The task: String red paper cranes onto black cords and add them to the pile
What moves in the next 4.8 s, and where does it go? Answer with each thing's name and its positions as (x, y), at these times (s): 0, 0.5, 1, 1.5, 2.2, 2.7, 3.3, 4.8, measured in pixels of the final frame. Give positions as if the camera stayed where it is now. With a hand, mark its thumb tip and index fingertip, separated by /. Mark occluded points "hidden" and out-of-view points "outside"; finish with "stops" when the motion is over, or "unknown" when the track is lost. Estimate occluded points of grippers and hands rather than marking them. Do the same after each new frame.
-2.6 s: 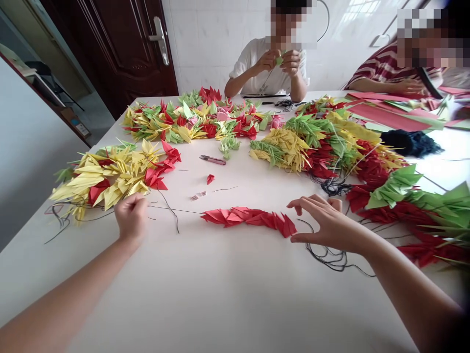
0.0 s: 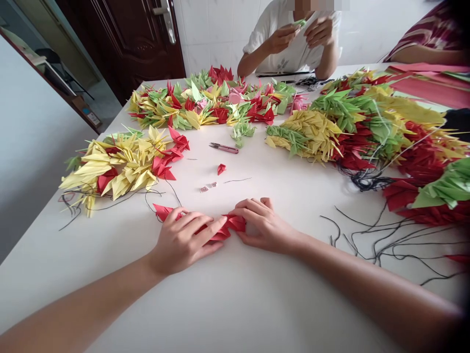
left hand: (221, 237)/(223, 222) (217, 233)/(215, 234) (219, 232)/(221, 227) (218, 232)/(220, 223) (208, 233)/(213, 216) (210, 234)/(213, 221) (212, 233)/(215, 223) (222, 242)/(219, 220)
right hand: (240, 228)/(230, 217) (245, 228)/(233, 217) (237, 237)/(227, 216) (241, 232)/(233, 221) (247, 228)/(238, 218) (240, 224)/(234, 214) (241, 224)/(234, 215) (229, 235)/(227, 219)

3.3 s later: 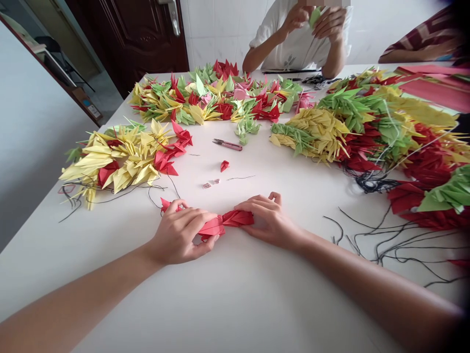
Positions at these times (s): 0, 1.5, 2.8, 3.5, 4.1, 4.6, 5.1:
left hand: (214, 229)/(218, 219) (225, 239)/(222, 217) (218, 231)/(217, 218) (222, 237)/(221, 216) (215, 228)/(212, 217) (218, 229)/(215, 219) (221, 230)/(222, 221)
right hand: (243, 221)/(236, 212) (232, 232)/(230, 217) (239, 234)/(229, 211) (237, 239)/(228, 215) (244, 225)/(235, 206) (238, 231)/(231, 210) (229, 234)/(225, 218)

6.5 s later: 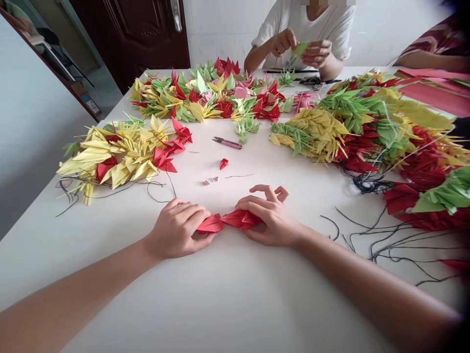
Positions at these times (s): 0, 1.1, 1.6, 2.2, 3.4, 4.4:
string of red paper cranes on black cord: (229, 220) (231, 220) (233, 219) (238, 215) (245, 225) (247, 216)
left hand: (212, 227)/(209, 219) (210, 220)/(216, 218) (205, 220)/(206, 227) (204, 219)/(205, 226) (209, 223)/(208, 220) (217, 229)/(212, 219)
right hand: (245, 224)/(238, 212) (238, 223)/(235, 212) (237, 223)/(237, 211) (249, 231)/(242, 187) (275, 223)/(257, 200) (255, 245)/(242, 193)

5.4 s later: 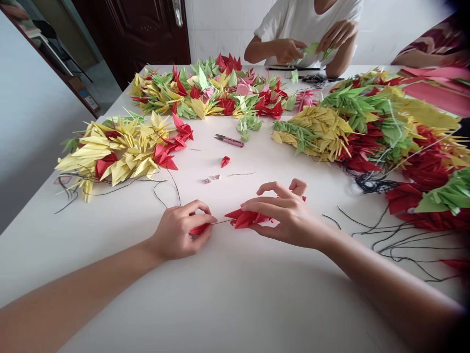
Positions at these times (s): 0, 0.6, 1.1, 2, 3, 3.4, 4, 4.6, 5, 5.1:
string of red paper cranes on black cord: (248, 217) (250, 213) (249, 215) (251, 219) (255, 219) (260, 214) (265, 217) (260, 222) (256, 223) (256, 223)
left hand: (209, 224)/(217, 223) (205, 225)/(207, 231) (206, 227)/(208, 233) (199, 240)/(203, 251) (200, 230)/(203, 239) (197, 220)/(197, 227) (212, 228)/(211, 235) (220, 268)/(231, 229) (206, 234)/(211, 230) (199, 234)/(188, 237)
right hand: (251, 215)/(245, 211) (254, 214)/(249, 206) (250, 214)/(244, 208) (245, 219)/(240, 213) (252, 220)/(251, 212) (260, 215)/(256, 208) (230, 256)/(236, 231) (228, 250)/(230, 246) (233, 236)/(232, 223) (234, 235)/(228, 220)

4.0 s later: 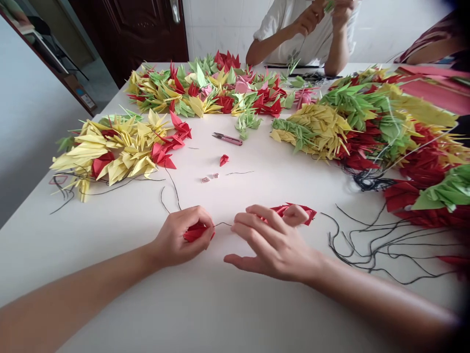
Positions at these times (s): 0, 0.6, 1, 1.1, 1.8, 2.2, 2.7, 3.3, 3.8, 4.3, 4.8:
string of red paper cranes on black cord: (263, 216) (258, 220) (255, 222) (255, 222) (252, 228) (257, 220) (257, 225) stops
left hand: (210, 227)/(209, 234) (219, 267)/(229, 228) (204, 233)/(209, 229) (196, 233)/(185, 237) (191, 220)/(167, 233) (188, 226)/(164, 241) (181, 219)/(157, 235) (182, 223)/(156, 234) (182, 220)/(157, 233) (211, 248)/(193, 248) (209, 251)/(198, 257)
right hand: (229, 255)/(235, 229) (227, 249)/(228, 245) (231, 235)/(231, 222) (232, 234)/(227, 219) (228, 241)/(228, 220) (212, 240)/(204, 232) (234, 236)/(225, 230) (234, 247)/(224, 239) (232, 260)/(224, 247) (231, 255)/(224, 246) (247, 266)/(229, 226)

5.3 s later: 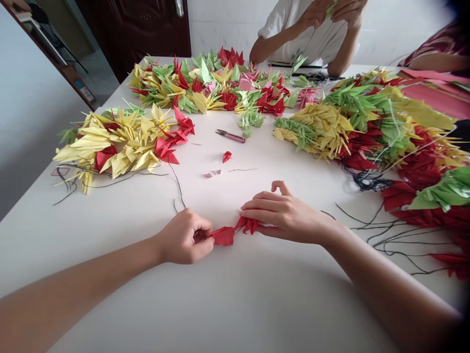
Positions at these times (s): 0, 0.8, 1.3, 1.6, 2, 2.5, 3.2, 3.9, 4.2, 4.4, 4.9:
string of red paper cranes on black cord: (258, 218) (261, 220) (264, 214) (267, 207) (273, 205) (279, 206) (268, 213) (270, 216) (270, 219) (271, 217) (269, 222)
left hand: (209, 241)/(194, 243) (219, 239)/(205, 244) (200, 224)/(185, 222) (192, 222)/(184, 219) (197, 218)/(192, 217) (213, 221)/(216, 200) (204, 211)/(205, 219) (207, 214)/(206, 221) (207, 215)/(206, 222) (208, 213)/(207, 221) (209, 219)/(209, 225)
right hand: (254, 221)/(240, 216) (239, 225)/(237, 218) (257, 213)/(249, 207) (259, 209)/(254, 201) (271, 220)/(260, 186) (304, 230)/(310, 199) (295, 224)/(279, 206) (297, 234)/(282, 204) (302, 226)/(282, 206) (303, 223)/(283, 203) (279, 251)/(275, 194)

